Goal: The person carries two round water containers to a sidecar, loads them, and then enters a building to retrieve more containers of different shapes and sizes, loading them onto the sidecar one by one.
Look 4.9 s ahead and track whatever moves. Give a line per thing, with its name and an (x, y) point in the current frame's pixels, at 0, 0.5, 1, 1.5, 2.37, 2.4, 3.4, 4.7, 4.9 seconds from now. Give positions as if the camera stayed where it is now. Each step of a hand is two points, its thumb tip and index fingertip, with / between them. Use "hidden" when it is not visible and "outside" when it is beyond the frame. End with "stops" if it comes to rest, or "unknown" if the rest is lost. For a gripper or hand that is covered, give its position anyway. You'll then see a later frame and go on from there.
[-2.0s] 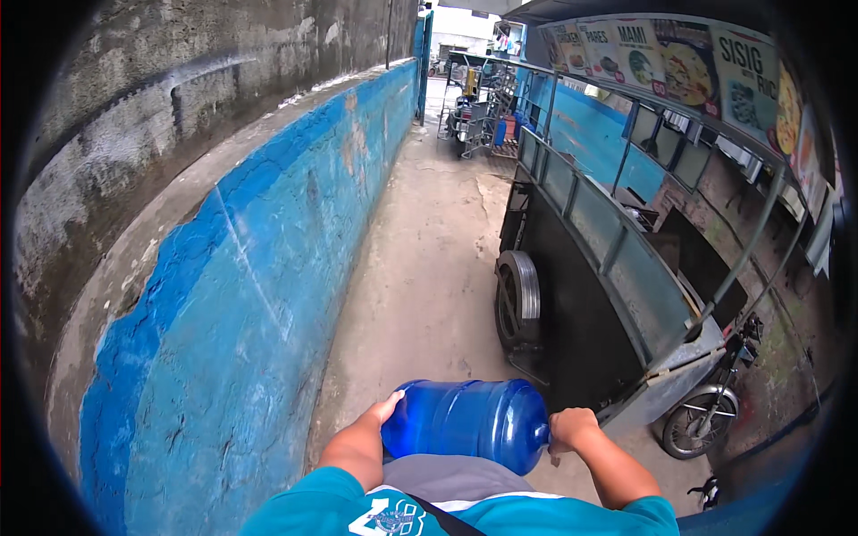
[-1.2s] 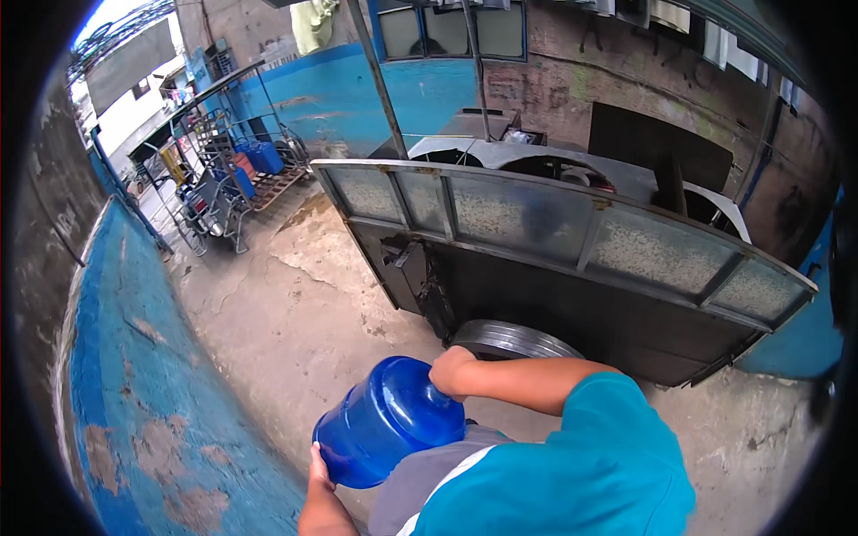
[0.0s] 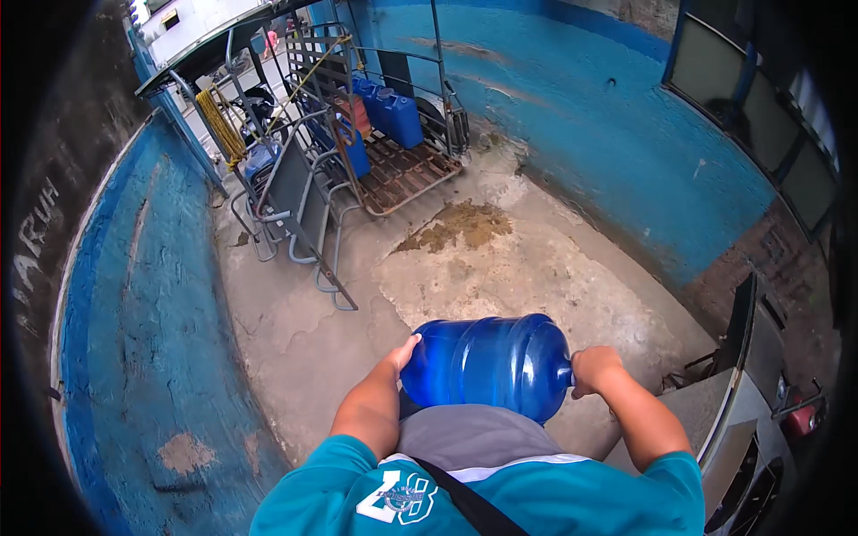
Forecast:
round blue water jug: (485, 367) (463, 223) (454, 161) (463, 168) (398, 144) (396, 144) (372, 138) (363, 123) (366, 125)
left hand: (421, 334)/(426, 347) (419, 201)/(422, 219) (417, 151)/(417, 169) (432, 173)/(430, 190) (376, 149)/(380, 161) (374, 150)/(381, 161) (364, 134)/(374, 145) (357, 119)/(364, 131) (362, 119)/(354, 126)
right hand: (585, 392)/(586, 375) (530, 218)/(533, 210) (507, 142)/(507, 140) (500, 139)/(504, 141) (407, 128)/(418, 137) (404, 126)/(414, 136) (401, 56)/(402, 49) (405, 61)/(412, 55) (405, 60)/(412, 54)

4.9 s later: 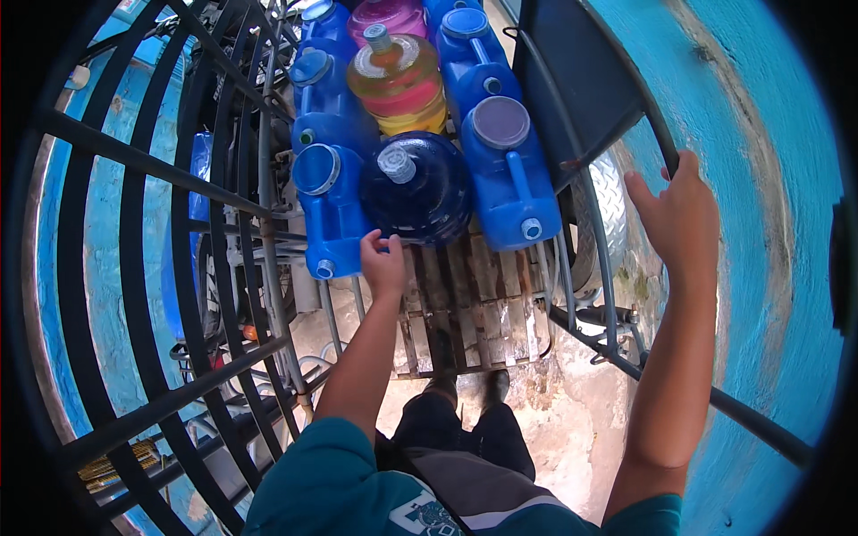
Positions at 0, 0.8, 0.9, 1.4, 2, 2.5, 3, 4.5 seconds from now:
round yellow water jug: (398, 84) (389, 84) (391, 81) (381, 81) (376, 92) (375, 151) hidden hidden
left hand: (394, 231)/(373, 230) (324, 217)/(312, 228) (322, 220)/(311, 230) (326, 221)/(314, 230) (324, 212)/(313, 224) (488, 371)/(472, 350) outside/(420, 530) outside
right hand: (640, 176)/(680, 159) (385, 60)/(395, 33) (376, 58)/(382, 31) (370, 57)/(371, 48) (380, 72)/(408, 48) (412, 319)/(413, 294) (431, 477)/(427, 471) outside

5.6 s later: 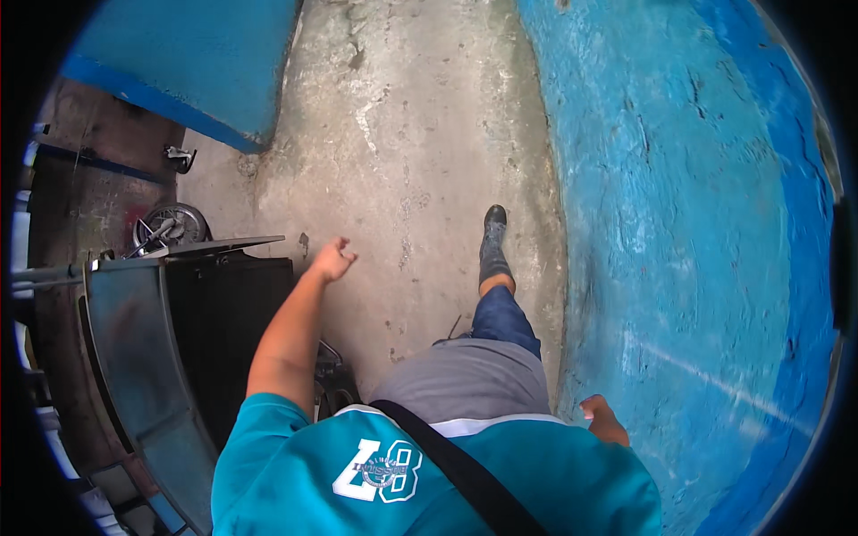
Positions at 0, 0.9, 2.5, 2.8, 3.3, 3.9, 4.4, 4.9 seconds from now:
left hand: (355, 258)/(345, 244) outside outside outside outside outside outside outside
right hand: (575, 406)/(579, 405) (539, 31)/(543, 34) outside outside outside outside outside outside

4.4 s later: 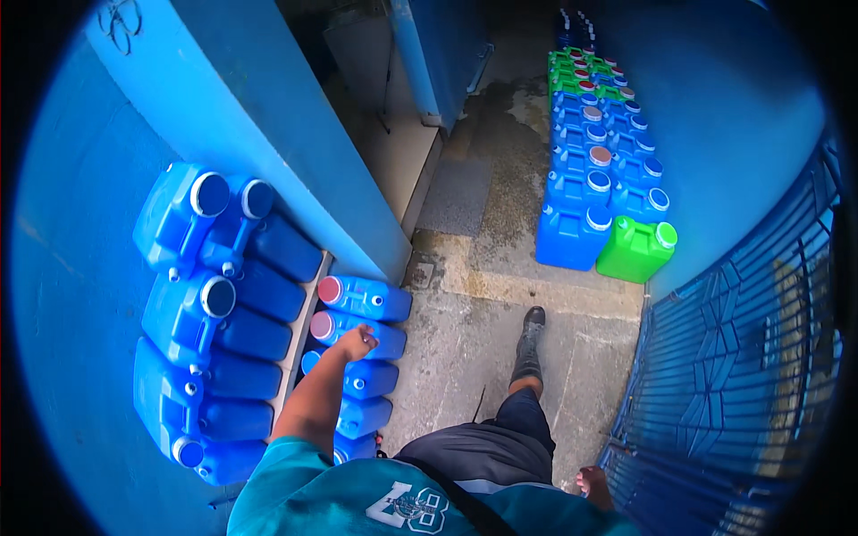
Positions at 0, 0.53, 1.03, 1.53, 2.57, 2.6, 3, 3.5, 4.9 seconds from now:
round orange water jug: hidden hidden (288, 126) (288, 126) (288, 126) (288, 126) (288, 126) (289, 125) (335, 134)
left hand: (375, 342)/(370, 330) (398, 180)/(395, 182) (375, 133)/(374, 138) (315, 118)/(310, 126) (252, 149)/(250, 155) (247, 147)/(245, 152) (246, 133)/(245, 137) (252, 109)/(253, 114) (324, 130)/(326, 140)
right hand: (578, 472)/(577, 476) (589, 193)/(592, 192) (518, 134)/(522, 136) (452, 108)/(458, 109) (328, 86)/(331, 88) (324, 87)/(327, 88) (276, 105)/(278, 106) (280, 118)/(283, 118) (333, 118)/(335, 119)

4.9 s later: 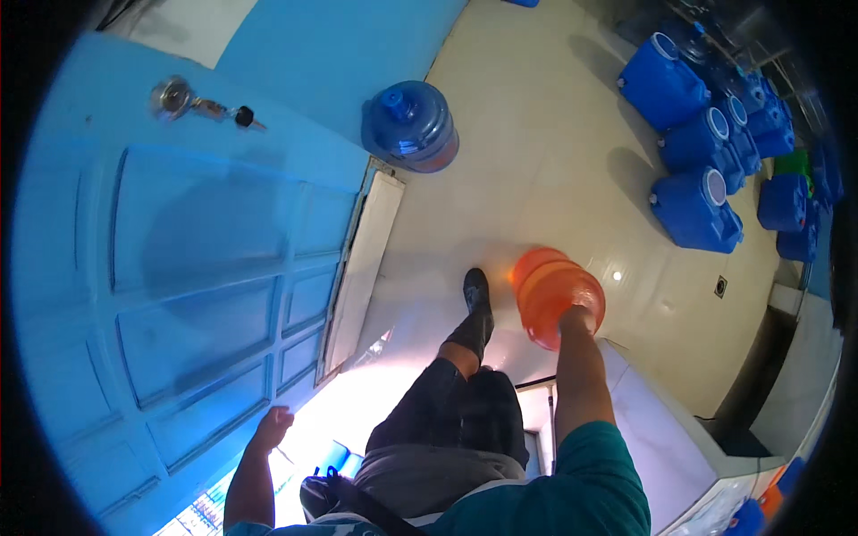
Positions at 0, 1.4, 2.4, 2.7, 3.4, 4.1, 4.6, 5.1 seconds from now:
round orange water jug: (556, 297) (451, 412) (453, 449) (449, 452) (431, 467) (342, 480) (275, 495) (220, 438)
left hand: (293, 417)/(287, 410) (307, 459)/(304, 449) (419, 441)/(418, 428) (440, 427)/(437, 409) (410, 443)/(400, 436) (314, 494)/(330, 490) (272, 524)/(282, 518) (221, 467)/(230, 464)
right hand: (565, 324)/(571, 321) (443, 436)/(453, 432) (448, 496)/(461, 489) (454, 500)/(462, 497) (456, 512)/(461, 507) (330, 503)/(322, 491) (247, 482)/(246, 478) (191, 422)/(190, 415)

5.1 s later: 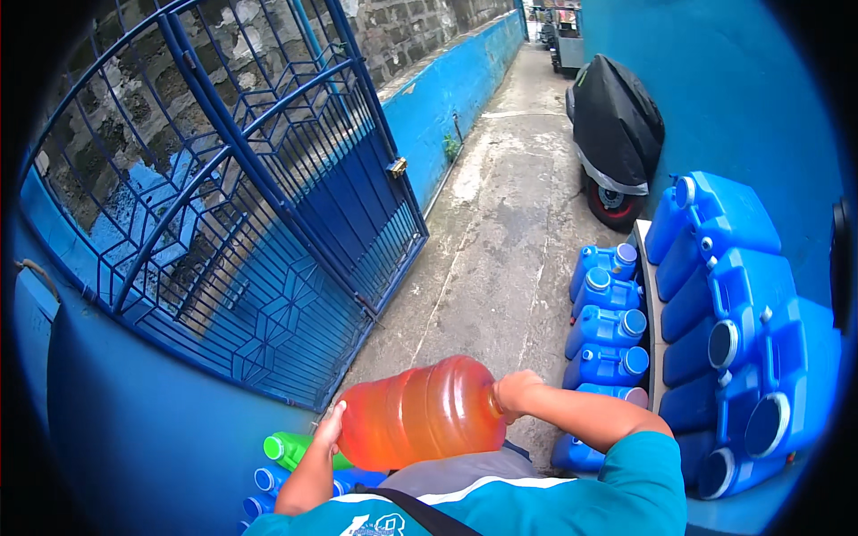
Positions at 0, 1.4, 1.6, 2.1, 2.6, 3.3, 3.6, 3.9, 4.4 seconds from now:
round orange water jug: (421, 414) (503, 98) (504, 88) (504, 70) (508, 61) (514, 50) (516, 48) (520, 46) (522, 41)
left hand: (342, 405)/(352, 415) (479, 96)/(482, 104) (484, 86)/(486, 94) (484, 72)/(485, 78) (495, 59)/(496, 64) (503, 50)/(504, 53) (507, 48)/(509, 51) (510, 46)/(512, 49) (513, 41)/(513, 44)
right hand: (512, 422)/(514, 402) (534, 97)/(536, 98) (531, 85)/(533, 86) (526, 65)/(527, 66) (525, 59)/(527, 60) (528, 48)/(529, 48) (529, 46)/(530, 47) (530, 44)/(531, 45) (530, 39)/(532, 40)

